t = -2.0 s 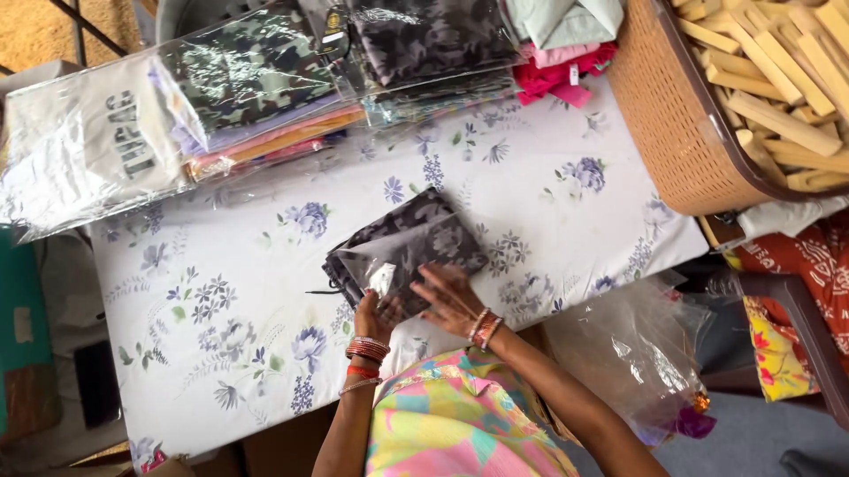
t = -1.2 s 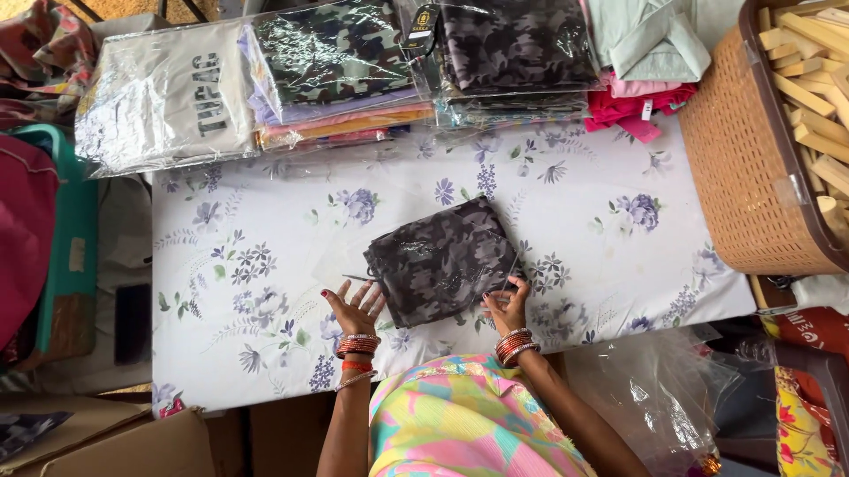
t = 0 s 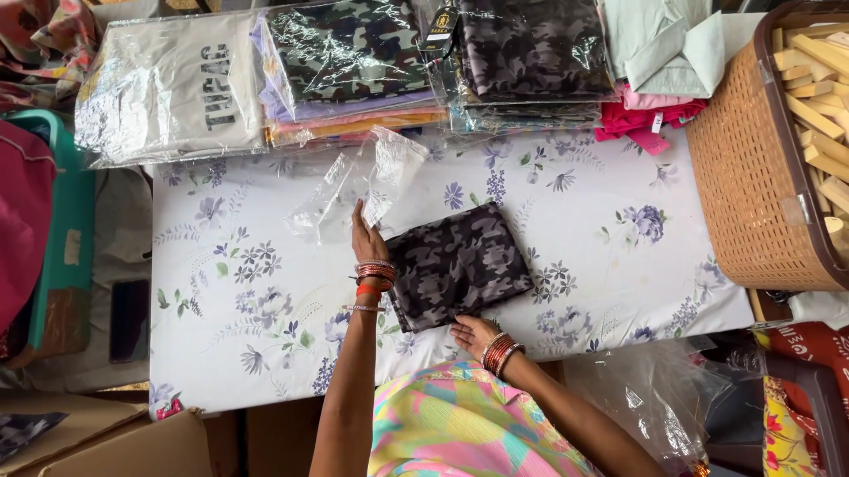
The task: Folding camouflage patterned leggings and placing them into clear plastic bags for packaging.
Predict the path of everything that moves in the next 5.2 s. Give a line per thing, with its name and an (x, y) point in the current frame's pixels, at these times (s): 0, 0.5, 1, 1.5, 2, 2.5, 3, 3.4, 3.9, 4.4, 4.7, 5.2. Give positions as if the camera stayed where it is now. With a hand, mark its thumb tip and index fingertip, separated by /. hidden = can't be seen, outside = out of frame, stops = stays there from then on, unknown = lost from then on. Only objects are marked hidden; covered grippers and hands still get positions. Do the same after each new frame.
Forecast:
folded grey camouflage leggings: (458, 266) (477, 272) (498, 277) (506, 272) (509, 277) (574, 303) (610, 308) (633, 307) (581, 300) (497, 345) (513, 322) (516, 320)
clear plastic bag: (361, 189) (382, 203) (383, 268) (405, 296) (419, 278) (375, 237) (449, 273) (470, 278) (425, 269) (414, 254) (413, 245) (415, 233)
left hand: (366, 217)/(355, 201) (417, 242)/(412, 213) (434, 299)/(419, 277) (467, 307)/(463, 296) (447, 311)/(436, 293) (320, 291)/(324, 291) (498, 318)/(495, 313) (491, 316)/(525, 297) (423, 317)/(439, 274) (454, 310)/(452, 297) (434, 285)/(434, 273) (443, 248)/(445, 263)
right hand: (460, 316)/(457, 320) (453, 311)/(458, 315) (514, 302)/(547, 284) (471, 342)/(504, 297) (513, 321)/(523, 293) (583, 326)/(597, 299) (611, 332)/(622, 306) (624, 335)/(638, 308) (581, 325)/(592, 295) (536, 358)/(531, 325) (558, 364)/(551, 330) (570, 363)/(551, 338)

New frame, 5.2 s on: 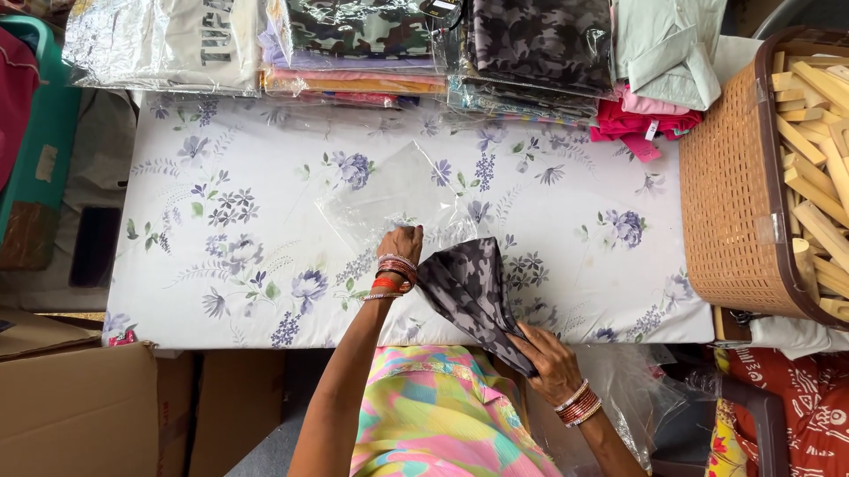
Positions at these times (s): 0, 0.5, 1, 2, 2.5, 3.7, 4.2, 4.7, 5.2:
folded grey camouflage leggings: (475, 297) (468, 310) (472, 300) (421, 228) (401, 207) (402, 222) (409, 216) (405, 230) (407, 231)
clear plastic bag: (395, 209) (407, 210) (406, 210) (406, 213) (399, 203) (401, 218) (409, 213) (410, 227) (411, 229)
left hand: (421, 228)/(421, 244) (443, 268)/(454, 262) (423, 281)/(456, 249) (431, 285)/(461, 250) (441, 282)/(461, 256) (435, 299)/(460, 270) (396, 282)/(375, 251) (402, 309)/(362, 269) (392, 297)/(373, 274)
right hand: (526, 358)/(512, 331) (515, 359)/(500, 337) (523, 345)/(509, 318) (450, 284)/(456, 261) (429, 245)/(433, 215) (425, 246)/(424, 215) (433, 286)/(424, 252) (480, 267)/(481, 270) (467, 268)/(476, 260)

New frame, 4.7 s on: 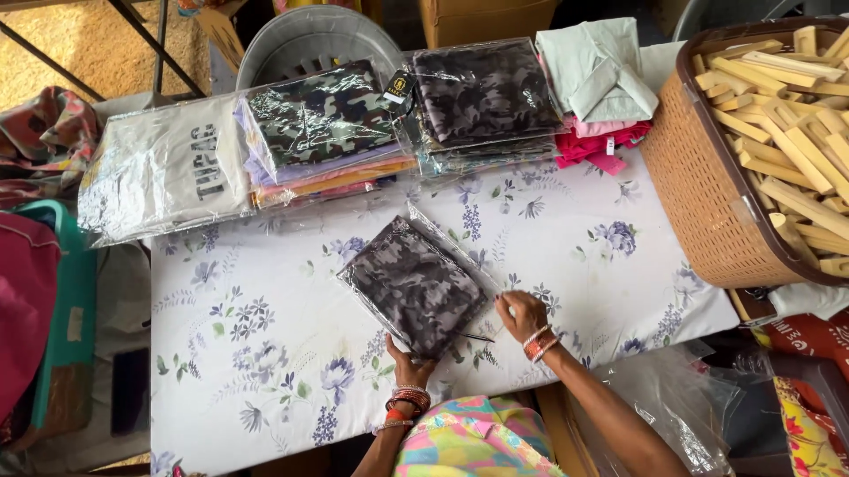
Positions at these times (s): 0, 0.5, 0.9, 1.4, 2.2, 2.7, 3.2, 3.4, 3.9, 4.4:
folded grey camouflage leggings: (415, 286) (418, 287) (435, 303) (443, 301) (478, 295) (468, 312) (500, 276) (517, 193) (489, 108) (493, 92)
clear plastic bag: (419, 282) (421, 285) (439, 303) (446, 298) (482, 295) (471, 309) (503, 274) (519, 191) (488, 106) (492, 92)
left hand: (433, 362)/(386, 334) (420, 353)/(397, 336) (384, 346)/(375, 330) (421, 369)/(423, 369) (417, 286)/(401, 275) (421, 325)/(410, 322) (451, 315)/(453, 303) (467, 237)/(467, 223) (442, 140)/(415, 118) (471, 132)/(460, 100)
right hand: (493, 301)/(495, 305) (482, 307)/(489, 298) (462, 359)/(474, 357) (510, 318)/(519, 299) (504, 322)/(538, 315) (507, 320)/(530, 300) (551, 272)/(549, 260) (575, 188)/(574, 172) (536, 101)/(551, 83) (523, 105)/(521, 79)

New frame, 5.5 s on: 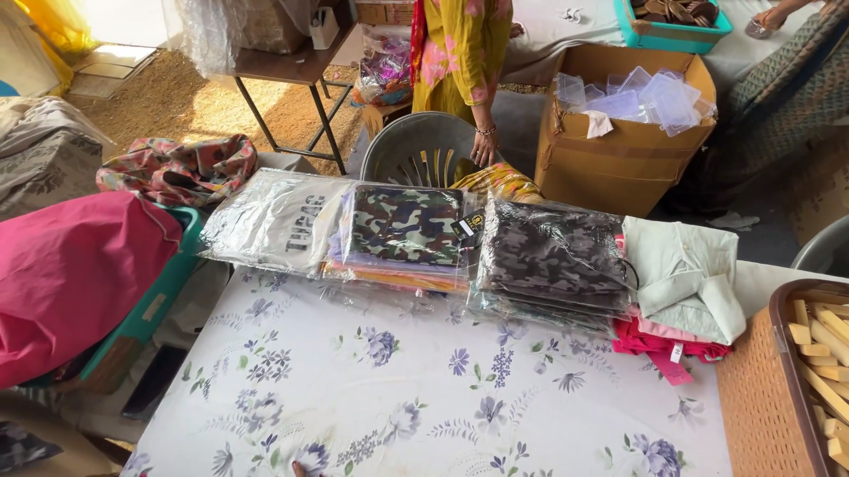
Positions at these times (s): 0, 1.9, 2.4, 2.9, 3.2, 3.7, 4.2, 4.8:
green camouflage leggings: hidden hidden hidden hidden (32, 431) (553, 470) (529, 464) (420, 412)

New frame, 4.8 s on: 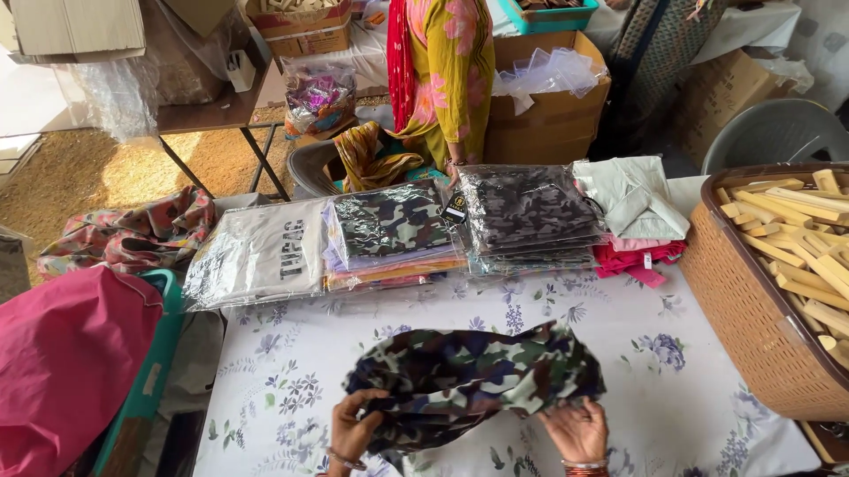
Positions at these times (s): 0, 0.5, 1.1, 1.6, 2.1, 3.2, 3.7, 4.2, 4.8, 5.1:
green camouflage leggings: (471, 382) (447, 427) (419, 310) (443, 384) (453, 385) (464, 410) (468, 424) (468, 408) (476, 417) (494, 426)
left hand: (378, 417)/(382, 396) (302, 411)/(297, 402) (251, 361)/(250, 359) (292, 455)/(277, 417) (282, 462)/(294, 435) outside outside outside (282, 429)/(287, 422) (323, 396)/(326, 359)
right hand: (592, 402)/(581, 400) (625, 426)/(633, 421) (608, 339)/(616, 327) (579, 395)/(583, 381) (562, 370)/(543, 365) (613, 364)/(621, 357) (698, 443)/(707, 431) (615, 395)/(611, 390) (672, 412)/(666, 400) (657, 400)/(626, 368)

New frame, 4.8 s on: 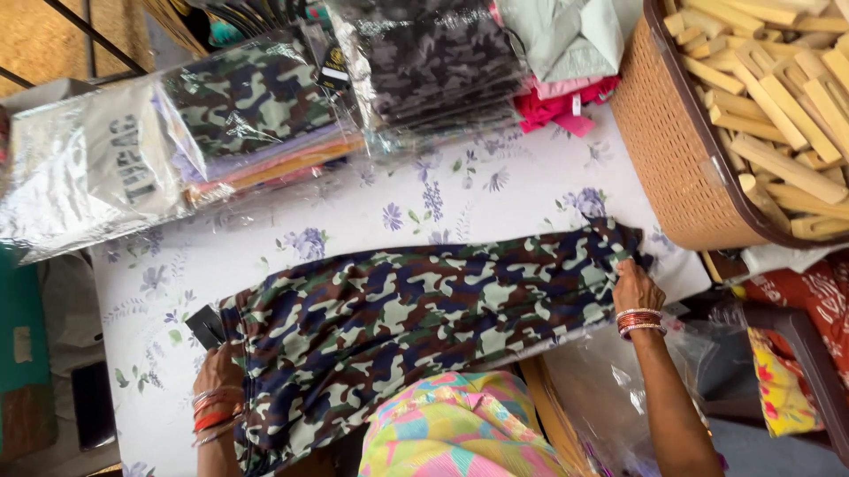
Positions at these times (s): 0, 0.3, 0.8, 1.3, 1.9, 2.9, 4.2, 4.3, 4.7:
green camouflage leggings: (431, 315) (453, 314) (443, 305) (370, 306) (361, 315) (378, 310) (404, 271) (401, 269) (396, 286)
left hand: (231, 363)/(236, 355) (269, 320)/(261, 283) (257, 321)/(257, 315) (187, 279)/(176, 264) (233, 397)/(202, 396) (239, 441)/(203, 436) (340, 312)/(346, 288) (326, 339)/(316, 318) (269, 426)/(250, 462)
right hand: (625, 276)/(620, 266) (611, 262)/(582, 235) (597, 255)/(596, 244) (562, 176)/(558, 155) (586, 292)/(598, 266) (661, 295)/(661, 281) (611, 219)/(623, 191) (620, 232)/(643, 206) (626, 254)/(656, 253)

